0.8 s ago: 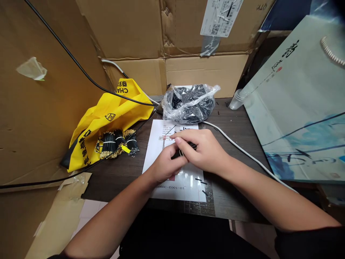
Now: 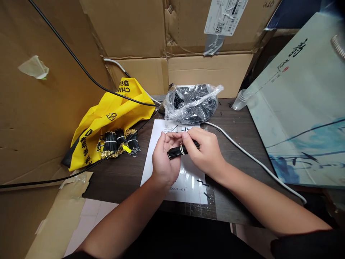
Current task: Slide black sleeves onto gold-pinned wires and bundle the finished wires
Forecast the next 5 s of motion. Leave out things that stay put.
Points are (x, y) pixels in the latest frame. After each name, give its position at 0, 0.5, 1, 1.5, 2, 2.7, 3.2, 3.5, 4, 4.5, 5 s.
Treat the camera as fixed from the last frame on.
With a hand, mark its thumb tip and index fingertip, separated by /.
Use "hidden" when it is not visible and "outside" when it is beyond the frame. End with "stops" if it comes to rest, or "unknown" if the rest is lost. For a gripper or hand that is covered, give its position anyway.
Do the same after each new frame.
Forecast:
banded bundle of black gold-pinned wires: (181, 150) (185, 153) (191, 144) (190, 145) (181, 152) (180, 150) (184, 144) (188, 143) (186, 144) stops
few short black sleeves: (204, 185) (204, 185) (204, 185) (204, 185) hidden hidden hidden (203, 148) hidden hidden hidden
left hand: (164, 132)/(177, 135) (159, 139)/(185, 124) (189, 152)/(188, 131) (198, 150)/(195, 151) (195, 158)/(187, 158) (195, 155)/(184, 159) (193, 150)/(190, 148) (186, 144)/(187, 154) (183, 146)/(185, 153) (185, 145)/(186, 150) (183, 150)/(184, 150)
right hand: (185, 135)/(184, 146) (196, 130)/(186, 121) (197, 126)/(189, 127) (228, 152)/(222, 130) (197, 187)/(192, 163) (199, 178)/(197, 171) (201, 168)/(196, 170) (211, 159)/(201, 153) (205, 146)/(191, 136) (204, 150)/(191, 137) (204, 155)/(189, 143)

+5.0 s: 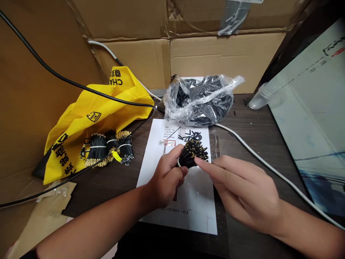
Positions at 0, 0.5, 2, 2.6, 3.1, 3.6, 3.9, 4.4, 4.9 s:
left hand: (188, 166)/(188, 164) (191, 167)/(192, 168) (188, 161)/(191, 164) (189, 162)/(189, 169) (193, 169)/(194, 160) (194, 175)/(197, 163) (189, 170)/(188, 169) (188, 165)/(189, 166) (188, 166)/(188, 168)
right hand: (218, 178)/(198, 162) (215, 187)/(191, 169) (216, 168)/(196, 157) (218, 171)/(195, 159) (226, 165)/(209, 150) (218, 170)/(204, 153) (218, 170)/(203, 153) (212, 172)/(195, 151) (209, 171)/(196, 148)

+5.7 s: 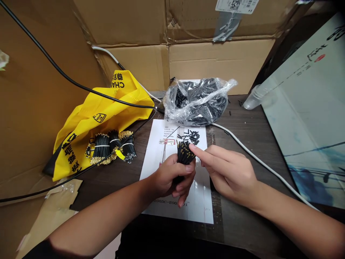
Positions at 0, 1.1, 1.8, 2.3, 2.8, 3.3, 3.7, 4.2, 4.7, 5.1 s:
left hand: (194, 167)/(186, 177) (197, 163)/(185, 184) (188, 151)/(197, 165) (187, 152)/(196, 168) (185, 163)/(196, 163) (188, 165)/(190, 160) (191, 166)/(192, 161) (192, 165)/(192, 162) unknown
right hand: (210, 163)/(191, 148) (213, 160)/(197, 151) (214, 160)/(201, 151) (213, 163)/(199, 153) (212, 161)/(201, 155) (212, 157)/(200, 149) (215, 159)/(197, 154) (219, 163)/(202, 156) (215, 165)/(196, 160) (217, 163)/(195, 154)

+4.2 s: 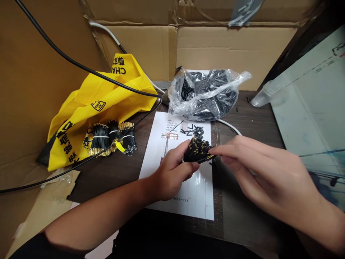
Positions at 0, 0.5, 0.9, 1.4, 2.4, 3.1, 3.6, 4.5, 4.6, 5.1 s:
banded bundle of black gold-pinned wires: (195, 153) (194, 152) (194, 152) (193, 151) (192, 147) (188, 144) (187, 142) (198, 152) (200, 152) (204, 156)
right hand: (229, 161)/(211, 153) (225, 163)/(206, 157) (227, 162)/(204, 150) (216, 161)/(201, 151) (216, 164)/(201, 149) (222, 166)/(200, 145) (221, 164)/(199, 143) (230, 146)/(225, 140) (227, 146)/(221, 141) (221, 145)/(219, 144)

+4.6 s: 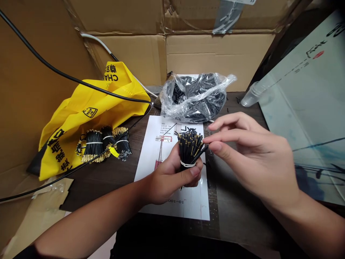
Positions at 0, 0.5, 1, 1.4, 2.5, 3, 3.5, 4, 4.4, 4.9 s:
banded bundle of black gold-pinned wires: (189, 153) (193, 157) (191, 155) (191, 152) (179, 145) (192, 155) (193, 158) (192, 156) (193, 153) (191, 153)
left hand: (201, 169)/(201, 150) (203, 174)/(203, 153) (201, 171)/(201, 144) (203, 164)/(196, 138) (188, 151)/(193, 161) (197, 165)/(201, 165) (193, 163)/(203, 166) (193, 159)/(199, 162) (195, 161)/(192, 168) (195, 164)/(197, 164)
right hand: (211, 145)/(206, 142) (207, 145)/(206, 144) (208, 159)/(206, 160) (206, 161)/(205, 165) (183, 176)/(190, 172) (208, 166)/(208, 148) (214, 149)/(209, 140) (214, 150)/(211, 149) (214, 155)/(212, 154) (213, 155)/(212, 155)

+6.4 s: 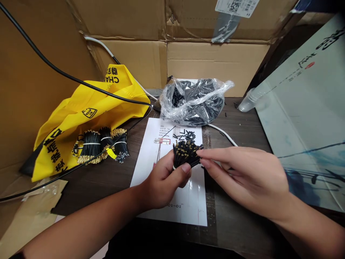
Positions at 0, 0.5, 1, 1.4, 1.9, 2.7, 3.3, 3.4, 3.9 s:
left hand: (189, 164)/(189, 167) (189, 163)/(189, 166) (184, 163)/(189, 162) (187, 174)/(189, 172) (191, 169)/(191, 175) (185, 162)/(191, 166) (189, 159)/(183, 165) stops
right hand: (208, 164)/(198, 157) (208, 160)/(199, 145) (207, 161)/(198, 145) (205, 161)/(201, 146) (200, 160)/(197, 153) (201, 156)/(201, 155) (201, 153)/(201, 153) (201, 153)/(201, 153) (201, 155)/(199, 154)

